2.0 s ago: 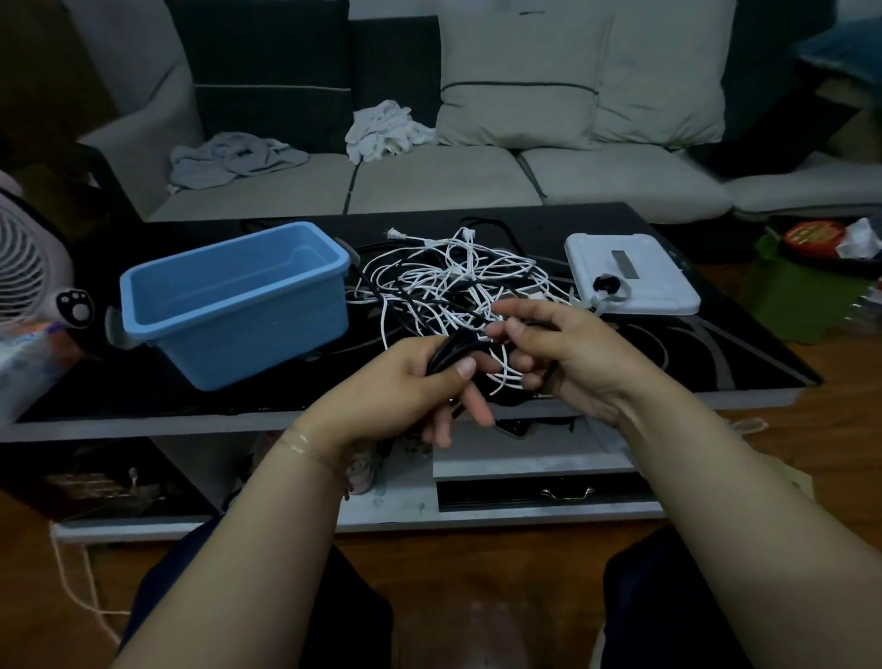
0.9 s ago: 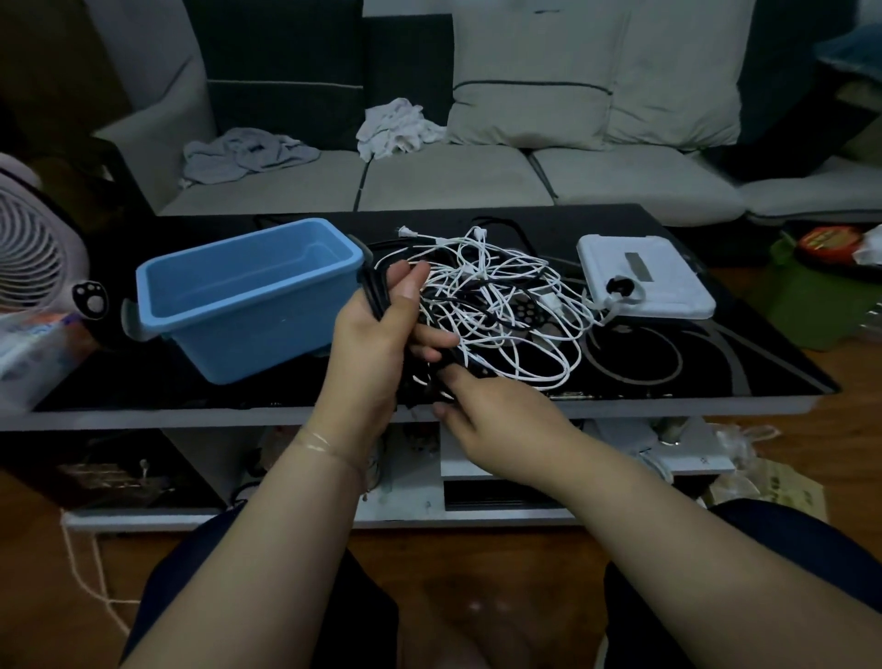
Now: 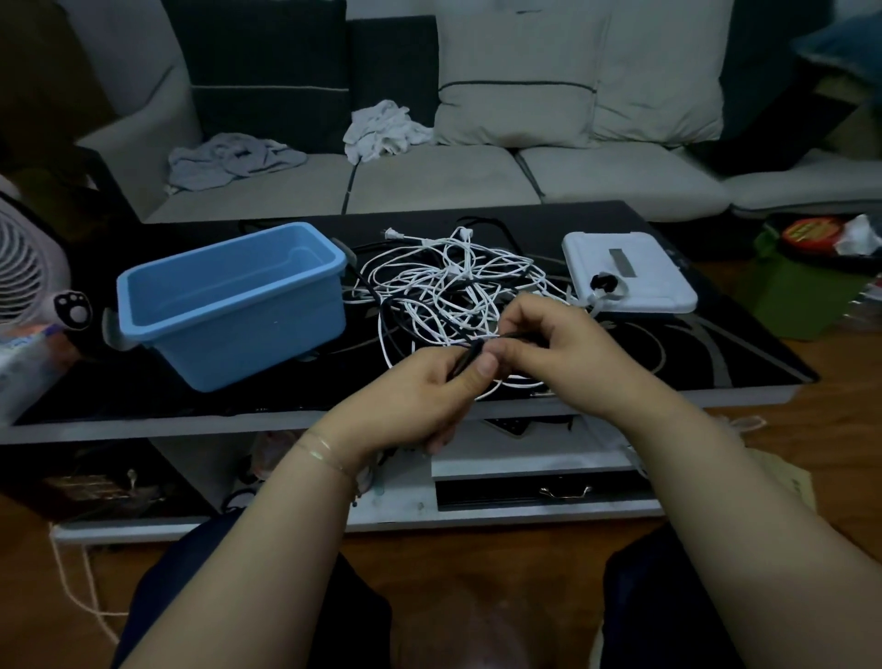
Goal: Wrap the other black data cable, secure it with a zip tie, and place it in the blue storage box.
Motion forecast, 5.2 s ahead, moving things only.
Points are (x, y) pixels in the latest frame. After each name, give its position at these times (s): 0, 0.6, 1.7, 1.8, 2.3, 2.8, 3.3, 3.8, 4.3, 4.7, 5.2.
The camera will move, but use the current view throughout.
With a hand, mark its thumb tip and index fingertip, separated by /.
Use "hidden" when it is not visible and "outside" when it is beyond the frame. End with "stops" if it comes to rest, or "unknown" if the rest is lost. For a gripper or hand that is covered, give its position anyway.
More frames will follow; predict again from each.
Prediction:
black data cable: (466, 372) (486, 382) (339, 333) (329, 331) (421, 346) (477, 373) (453, 359) (402, 341) (407, 329) (446, 362) (467, 371)
left hand: (502, 349)/(498, 389) (482, 324)/(497, 394) (292, 282)/(348, 269) (275, 277)/(334, 266) (442, 315)/(435, 353) (515, 359)/(498, 381) (413, 286)/(498, 317) (388, 275)/(412, 272) (421, 311)/(412, 260) (471, 327)/(479, 354) (502, 384)/(482, 389)
right hand: (480, 346)/(503, 345) (471, 301)/(489, 343) (408, 407)/(416, 399) (403, 409)/(415, 402) (424, 398)/(464, 389) (476, 330)/(490, 328) (481, 316)/(467, 332) (430, 394)/(418, 370) (439, 427)/(429, 416) (445, 419)/(440, 424) (476, 344)/(493, 359)

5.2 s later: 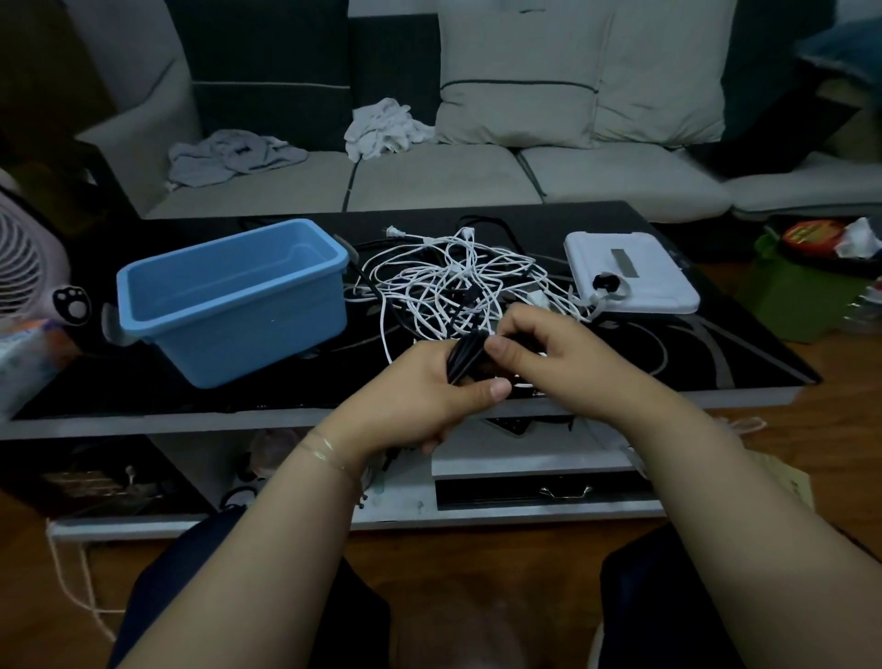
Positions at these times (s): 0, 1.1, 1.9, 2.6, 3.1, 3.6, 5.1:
black data cable: (471, 370) (419, 335) (369, 326) (444, 409) (459, 418) (472, 381) (508, 314)
left hand: (506, 383)/(486, 388) (394, 275)/(443, 270) (384, 291)/(372, 255) (466, 313)/(496, 418) (455, 303)/(482, 390) (449, 276)/(499, 356) (507, 261)/(496, 302)
right hand: (480, 342)/(497, 357) (465, 342)/(455, 328) (422, 412)/(415, 407) (411, 442)/(454, 359) (467, 333)/(443, 333) (469, 304)/(484, 332) (631, 301)/(619, 295)

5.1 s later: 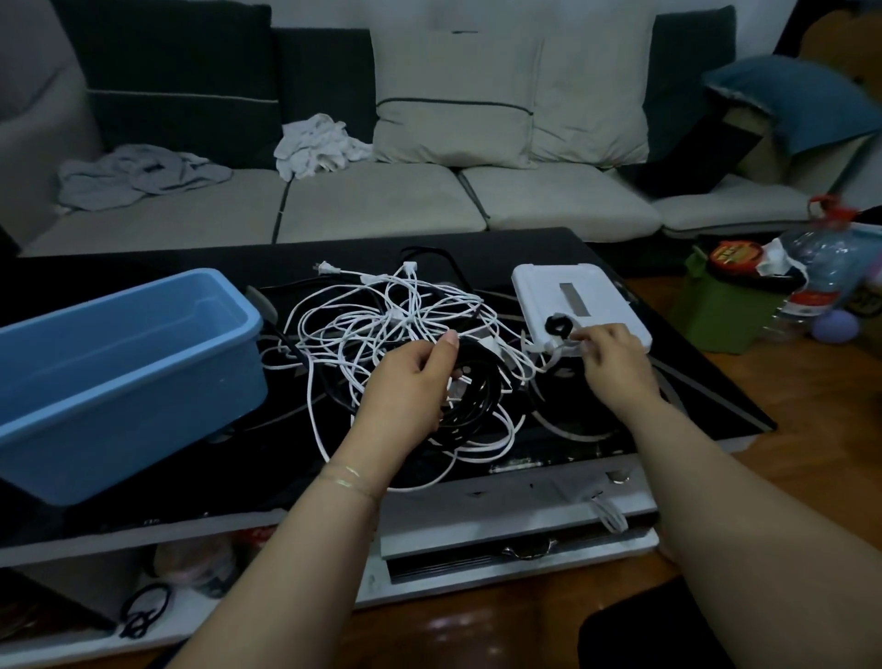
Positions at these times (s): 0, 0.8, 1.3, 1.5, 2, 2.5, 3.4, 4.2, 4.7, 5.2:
black data cable: (458, 392) (451, 390) (450, 391) (447, 390) (450, 424) (450, 422) (429, 454) (435, 463) (432, 481) (430, 486)
gray cable tie strap: hidden hidden (603, 318) (623, 287) (472, 376) (455, 403) (423, 396) (429, 423) (425, 410) (430, 441)
bunch of gray and black cable ties: (560, 337) (574, 332) (573, 346) stops
left hand: (453, 327)/(443, 380) (442, 327)/(426, 378) (439, 329)/(432, 379) (436, 327)/(429, 378) (439, 360)/(449, 392) (430, 340)/(448, 397) (427, 382)/(420, 434) (446, 435)/(426, 435) (443, 431)/(415, 428) (437, 462)/(425, 437)
right hand: (587, 347)/(574, 338) (594, 316)/(586, 310) (594, 308)/(601, 318) (637, 269)/(634, 287) (463, 368)/(442, 351) (441, 367)/(458, 357) (423, 429)/(403, 403) (400, 390)/(410, 405) (403, 385)/(406, 404) (411, 389)/(420, 404)

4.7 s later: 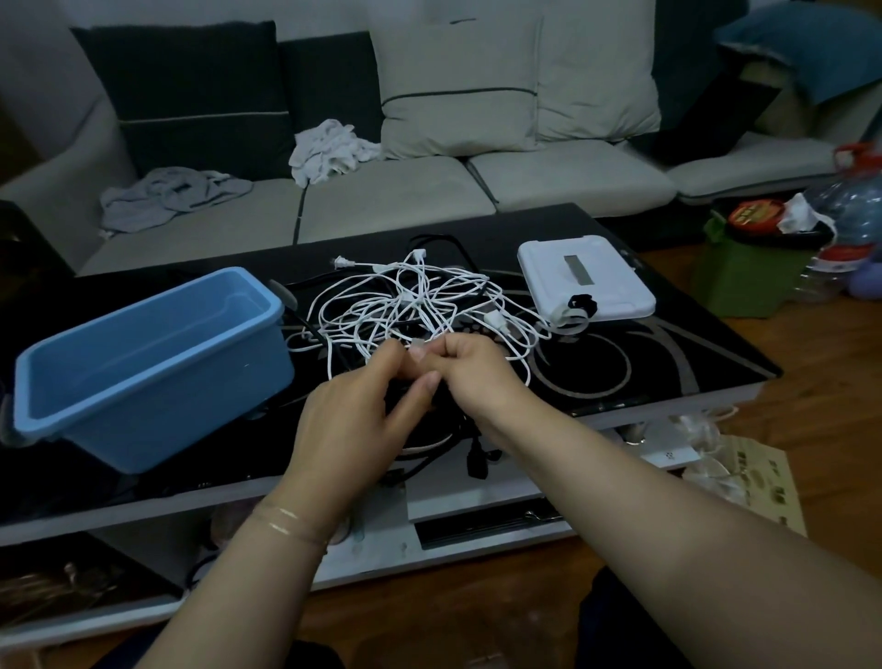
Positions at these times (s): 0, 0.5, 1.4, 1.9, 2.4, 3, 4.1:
black data cable: (434, 428) (434, 434) (442, 438) (425, 449) (413, 443) (391, 458) (378, 418)
gray cable tie strap: (425, 367) (432, 395) (432, 388) (421, 369) (411, 364) (392, 371) hidden
left hand: (437, 379)/(415, 380) (438, 411)/(427, 391) (440, 398)/(436, 398) (430, 375)/(427, 374) (416, 365)/(413, 349) (403, 373)/(395, 361) (373, 343)/(379, 369)
right hand: (406, 350)/(409, 365) (413, 352)/(421, 364) (417, 354)/(419, 359) (419, 347)/(416, 353) (414, 340)/(411, 350) (396, 360)/(386, 360) (394, 352)/(393, 361)

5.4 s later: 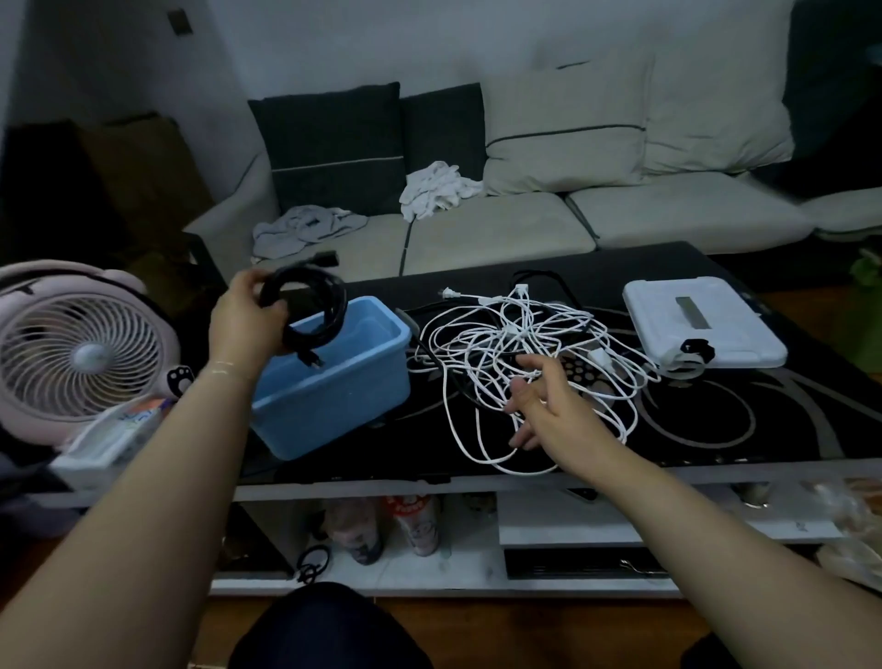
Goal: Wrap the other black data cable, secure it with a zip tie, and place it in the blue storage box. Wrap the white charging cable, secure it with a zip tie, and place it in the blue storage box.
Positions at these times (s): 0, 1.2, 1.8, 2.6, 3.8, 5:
black data cable: (303, 306) (272, 389) stops
white charging cable: hidden (495, 418) (503, 414) (547, 421) (527, 463) (512, 453)
left hand: (278, 305)/(267, 279) (358, 315)/(353, 323) (474, 397)/(466, 402) (523, 357)/(548, 387) (502, 361)/(524, 407) (483, 371)/(505, 374)
right hand: (513, 381)/(510, 360) (506, 411)/(500, 401) (518, 412)/(522, 394) (543, 379)/(525, 373) (523, 489)/(520, 489) (503, 468)/(504, 487)

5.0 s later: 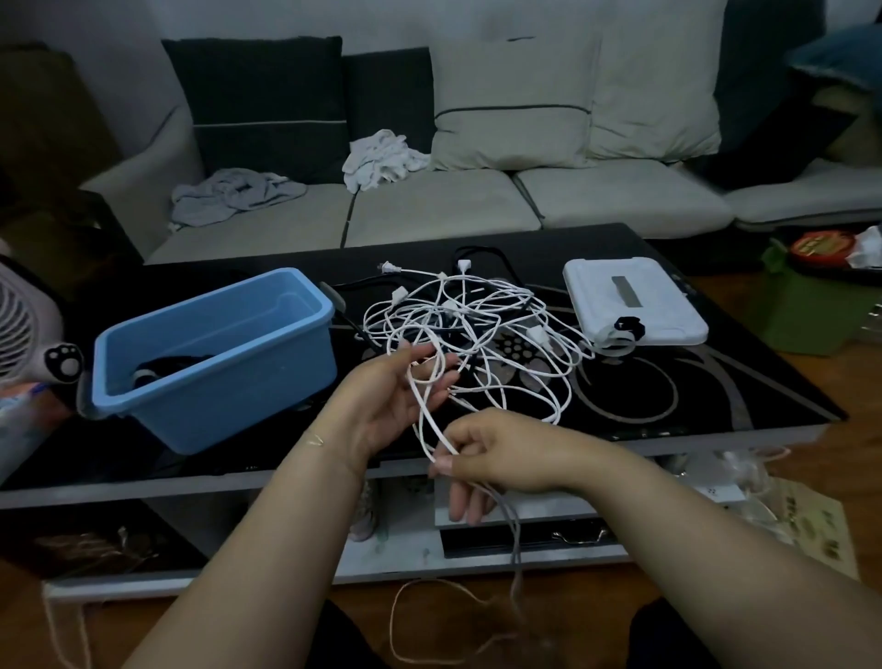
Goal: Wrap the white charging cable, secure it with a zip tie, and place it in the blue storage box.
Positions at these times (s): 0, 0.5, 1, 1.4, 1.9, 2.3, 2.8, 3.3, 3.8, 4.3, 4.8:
white charging cable: (441, 435) (463, 333) (471, 348) (489, 381) (514, 322) (498, 388) (498, 384) (490, 398) (468, 404) (438, 426) (483, 416)
left hand: (416, 348)/(438, 350) (337, 312)/(360, 328) (355, 321)/(348, 349) (467, 352)/(489, 406) (416, 342)/(423, 356) (487, 373)/(482, 370) (486, 391)/(499, 376) (489, 372)/(506, 411) (462, 359)/(483, 381) (433, 341)/(467, 345) (473, 377)/(484, 415)
right hand: (431, 451)/(431, 471) (602, 305)/(566, 326) (590, 294)/(569, 341) (525, 335)/(524, 370) (634, 294)/(609, 304) (480, 382)/(488, 379) (498, 354)/(502, 371) (487, 361)/(480, 359) (481, 364)/(477, 384) (444, 444)/(437, 420) (460, 420)/(491, 419)

